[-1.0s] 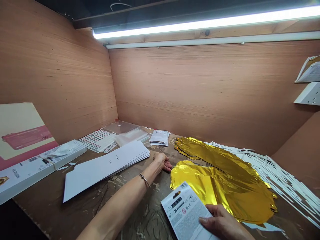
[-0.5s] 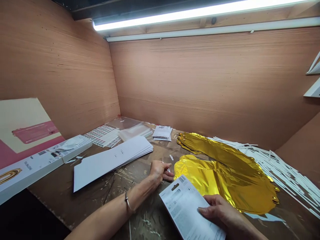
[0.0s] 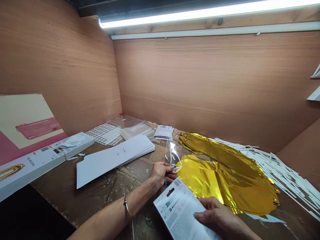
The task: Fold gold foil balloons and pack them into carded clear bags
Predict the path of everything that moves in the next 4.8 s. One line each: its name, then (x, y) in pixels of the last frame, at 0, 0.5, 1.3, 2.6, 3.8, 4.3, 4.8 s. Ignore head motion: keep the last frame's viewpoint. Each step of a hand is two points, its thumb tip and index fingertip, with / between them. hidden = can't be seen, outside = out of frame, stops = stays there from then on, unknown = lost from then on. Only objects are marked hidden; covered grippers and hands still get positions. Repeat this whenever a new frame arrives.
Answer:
white printed card packet: (183, 213) (187, 208) (175, 173) (175, 164) (180, 165) (180, 165) (178, 165)
clear plastic bag: (173, 156) (170, 158) (176, 162) (175, 164) (180, 167) (180, 167) (178, 169)
thin white straw: hidden hidden hidden hidden hidden (262, 177) (203, 182)
left hand: (174, 166)/(173, 167) (169, 165)/(167, 170) (171, 168)/(175, 164) (167, 167)/(169, 166) (179, 181)/(181, 171) (180, 177)/(180, 177) unknown
right hand: (199, 218)/(188, 213) (196, 205)/(189, 202) (188, 170)/(188, 160) (180, 171)/(177, 171) unknown

